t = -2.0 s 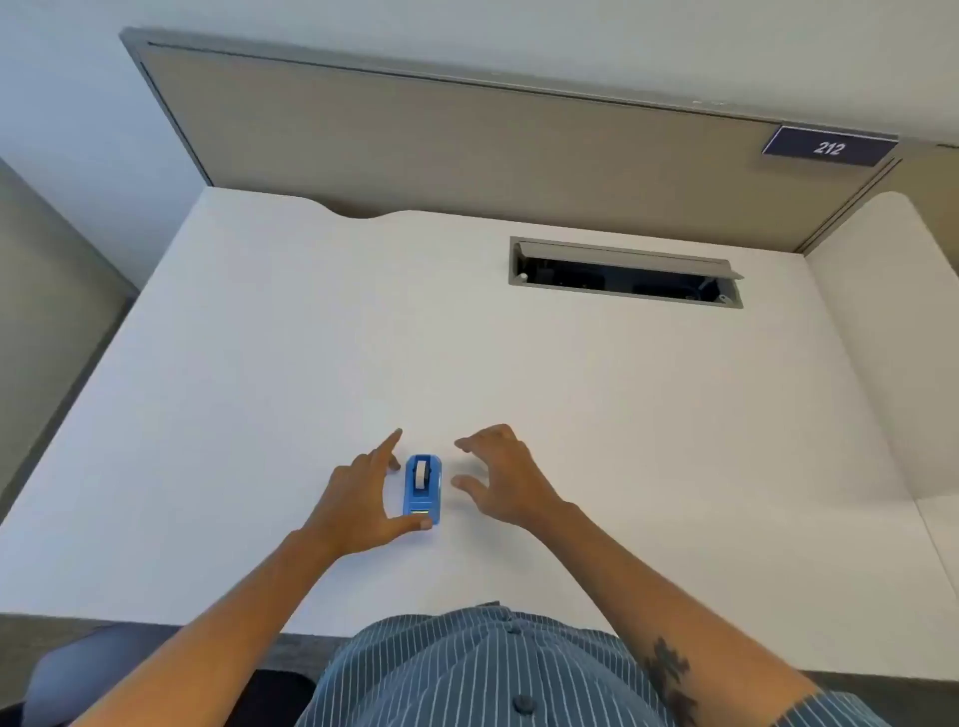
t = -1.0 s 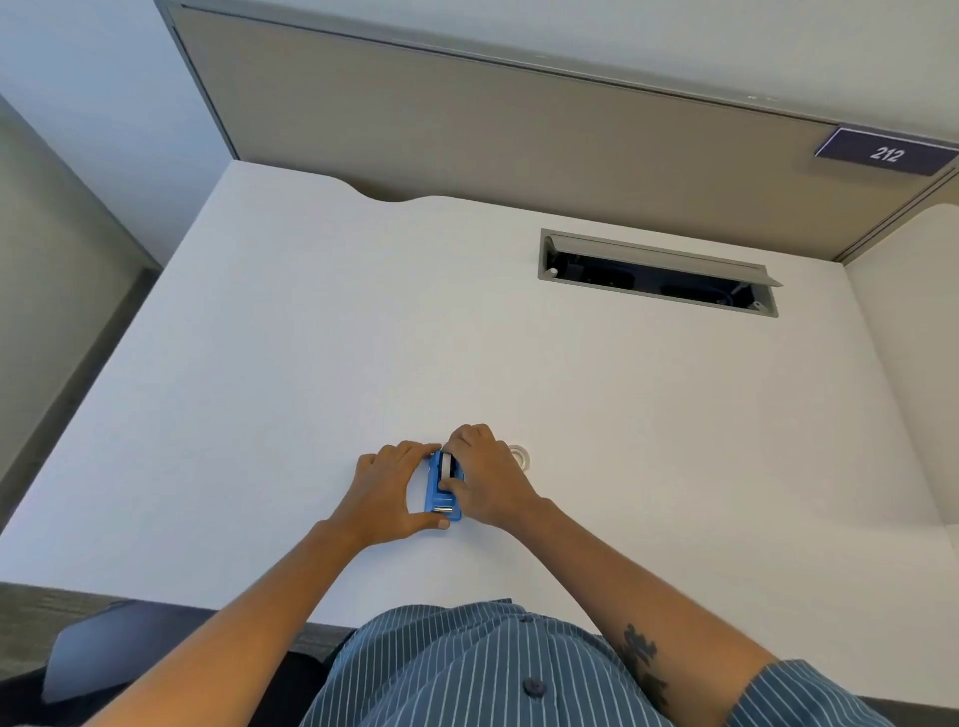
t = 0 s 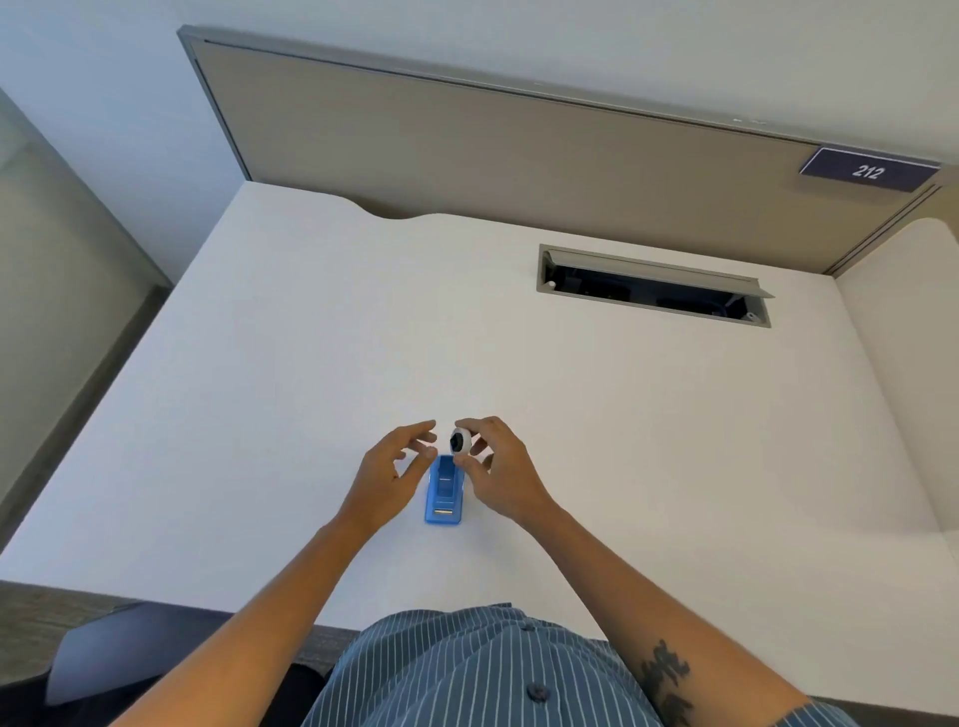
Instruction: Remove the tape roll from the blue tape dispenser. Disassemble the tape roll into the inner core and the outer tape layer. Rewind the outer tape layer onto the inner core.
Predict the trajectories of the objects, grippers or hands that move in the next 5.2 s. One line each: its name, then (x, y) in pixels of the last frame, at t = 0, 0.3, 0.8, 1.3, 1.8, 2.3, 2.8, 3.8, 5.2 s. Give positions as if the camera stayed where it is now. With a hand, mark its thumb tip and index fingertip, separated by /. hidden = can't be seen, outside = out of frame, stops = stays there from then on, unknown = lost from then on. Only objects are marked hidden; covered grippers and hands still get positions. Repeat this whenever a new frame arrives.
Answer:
white tape roll: (462, 441) (469, 436) (485, 443) (495, 436) (481, 442) (496, 422) (492, 408) (485, 399) (485, 407)
black inner core: (457, 441) (469, 437) (484, 442) (495, 438) (491, 435) (502, 428) (512, 422) (529, 413) (570, 450)
clear tape roll: (515, 463) (515, 463) (515, 463) (515, 463) (515, 463) (515, 463) (515, 463) (515, 463) (528, 448)
left hand: (430, 451)/(433, 425) (455, 440)/(458, 423) (478, 442)/(476, 432) (483, 439)/(486, 428) (473, 436)/(479, 415) (497, 426)/(489, 406) (503, 421)/(491, 395) (489, 412)/(489, 393) (534, 437)/(525, 451)
right hand: (461, 457)/(459, 428) (477, 448)/(468, 415) (481, 442)/(479, 422) (499, 441)/(493, 424) (491, 444)/(493, 429) (504, 429)/(499, 418) (500, 412)/(501, 408) (528, 422)/(525, 411) (567, 460)/(566, 443)

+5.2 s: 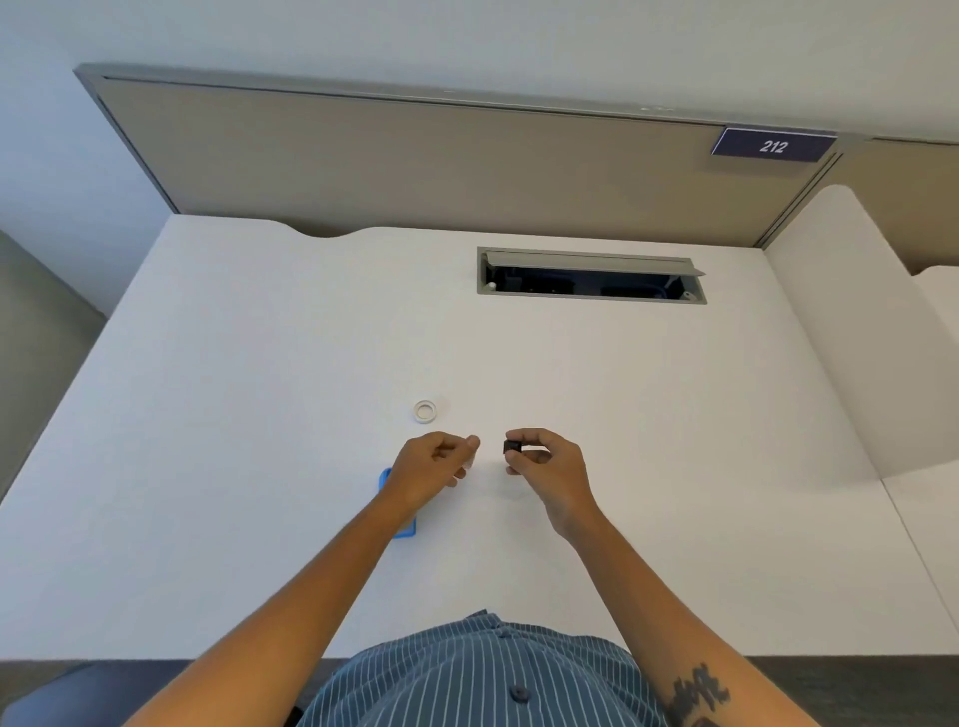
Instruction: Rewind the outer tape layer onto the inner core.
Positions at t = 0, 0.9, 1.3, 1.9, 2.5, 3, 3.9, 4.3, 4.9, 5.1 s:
black inner core: (512, 447) (480, 450) (483, 452) (484, 460) (484, 454) (472, 451) (470, 457) (472, 461) (463, 463) (459, 465)
clear tape roll: (470, 450) (470, 453) (472, 459) (475, 466) (476, 457) (477, 453) (475, 461) (477, 464) (470, 468) (463, 470)
left hand: (474, 438)/(469, 453) (465, 434)/(476, 451) (471, 443)/(478, 457) (474, 452)/(479, 461) (468, 457)/(475, 448) (469, 461)/(466, 445) (470, 463)/(469, 452) (474, 467)/(469, 454) (468, 469)/(463, 460) (465, 471)/(459, 464)
right hand: (511, 457)/(508, 440) (486, 453)/(484, 443) (486, 461)/(484, 449) (486, 472)/(486, 454) (488, 464)/(486, 444) (487, 460)/(482, 440) (486, 468)/(481, 448) (480, 472)/(479, 451) (472, 475)/(472, 455) (471, 474)/(468, 458)

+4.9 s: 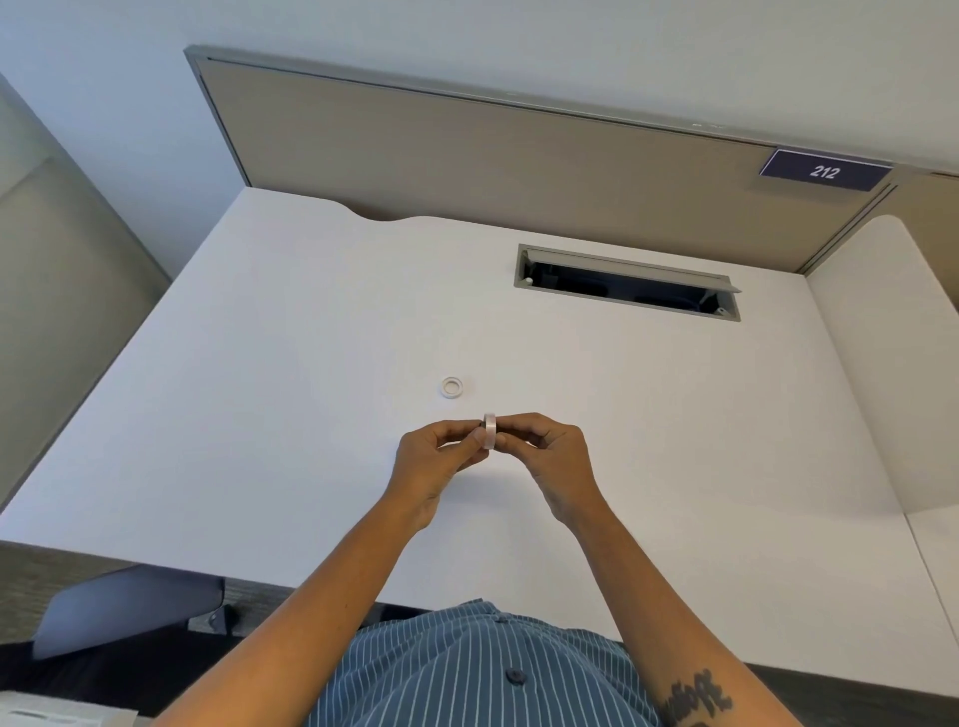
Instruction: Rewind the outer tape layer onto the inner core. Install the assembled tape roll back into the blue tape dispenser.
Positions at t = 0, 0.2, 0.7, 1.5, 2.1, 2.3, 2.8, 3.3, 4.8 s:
black inner core: (484, 427) (480, 428) (470, 431) hidden hidden hidden hidden (412, 447) (412, 445)
clear tape roll: (490, 432) (483, 433) (474, 435) (416, 427) (420, 441) stops
left hand: (488, 431)/(484, 425) (486, 433)/(480, 429) (476, 442)/(467, 430) (412, 436)/(407, 425) (401, 462)/(407, 440) (405, 457)/(407, 439) (409, 459)/(408, 441) (411, 458)/(408, 440) (417, 453)/(415, 433)
right hand: (492, 439)/(494, 422) (490, 439)/(490, 424) (477, 427)/(479, 430) (415, 442)/(422, 424) (416, 458)/(425, 438) (415, 452)/(426, 438) (414, 456)/(427, 441) (412, 456)/(428, 439) (421, 463)/(425, 436)

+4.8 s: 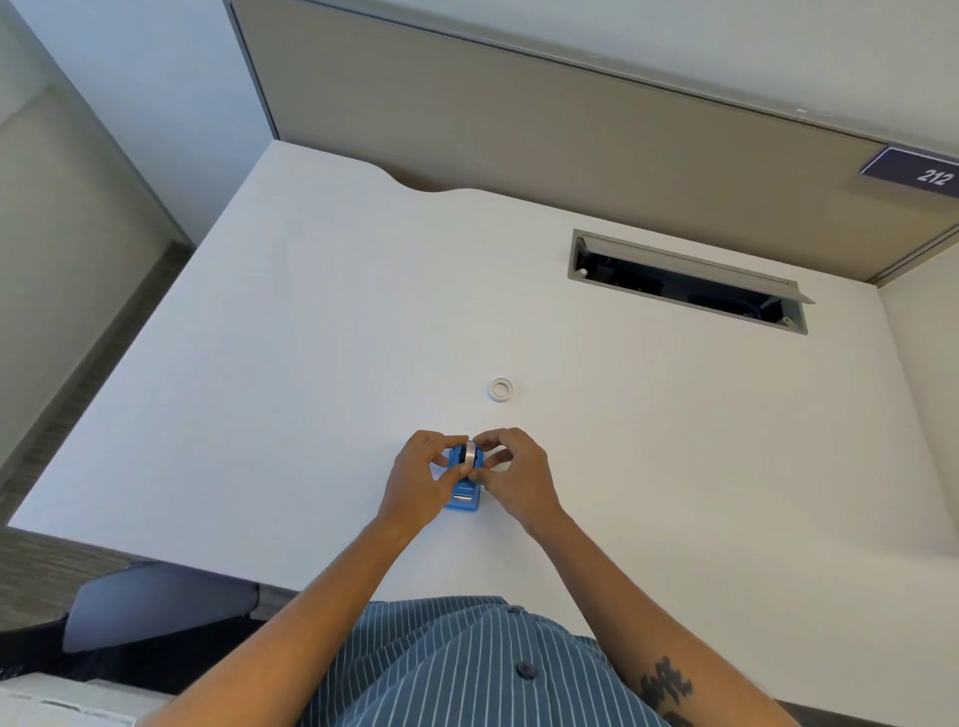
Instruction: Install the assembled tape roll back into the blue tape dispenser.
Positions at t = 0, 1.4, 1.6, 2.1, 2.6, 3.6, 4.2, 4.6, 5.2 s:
left hand: (467, 465)/(466, 442) (462, 470)/(465, 446) (463, 469)/(464, 446) (463, 471)/(467, 442) (466, 473)/(469, 443) (464, 516)/(463, 438) (455, 504)/(463, 438) stops
right hand: (472, 477)/(477, 447) (473, 458)/(468, 450) (474, 457)/(469, 452) (483, 460)/(473, 464) (481, 462)/(472, 466) (475, 479)/(465, 471) (475, 489)/(466, 481) (475, 495)/(469, 490) (467, 518)/(464, 513)

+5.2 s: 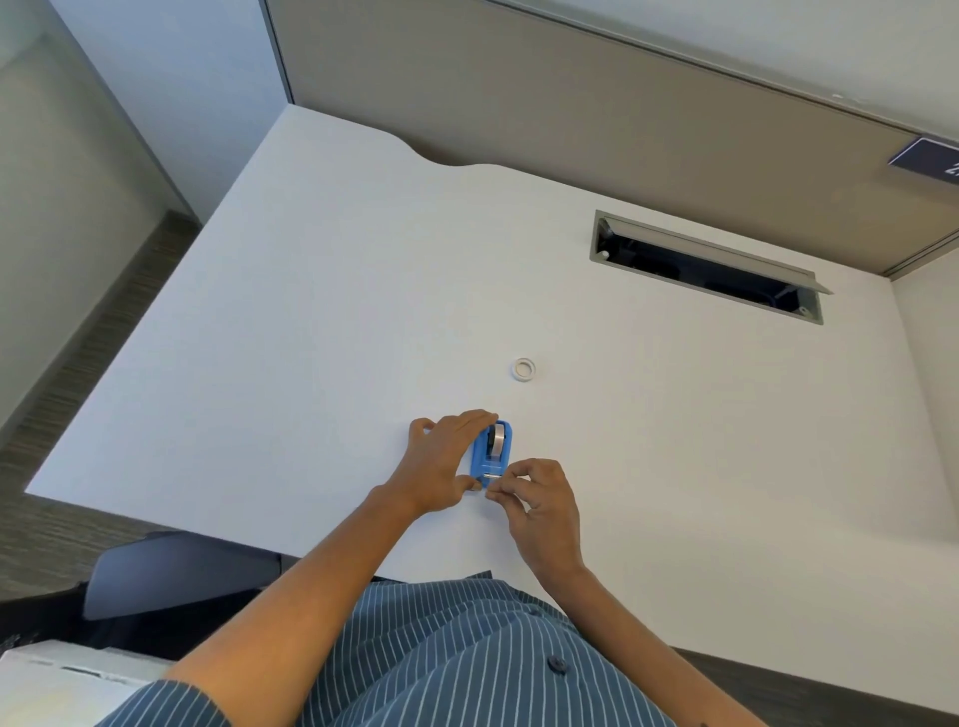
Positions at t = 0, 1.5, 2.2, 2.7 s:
right hand: (494, 495)/(491, 489) (495, 495)/(490, 489) (494, 484)/(507, 504) (484, 482)/(508, 506)

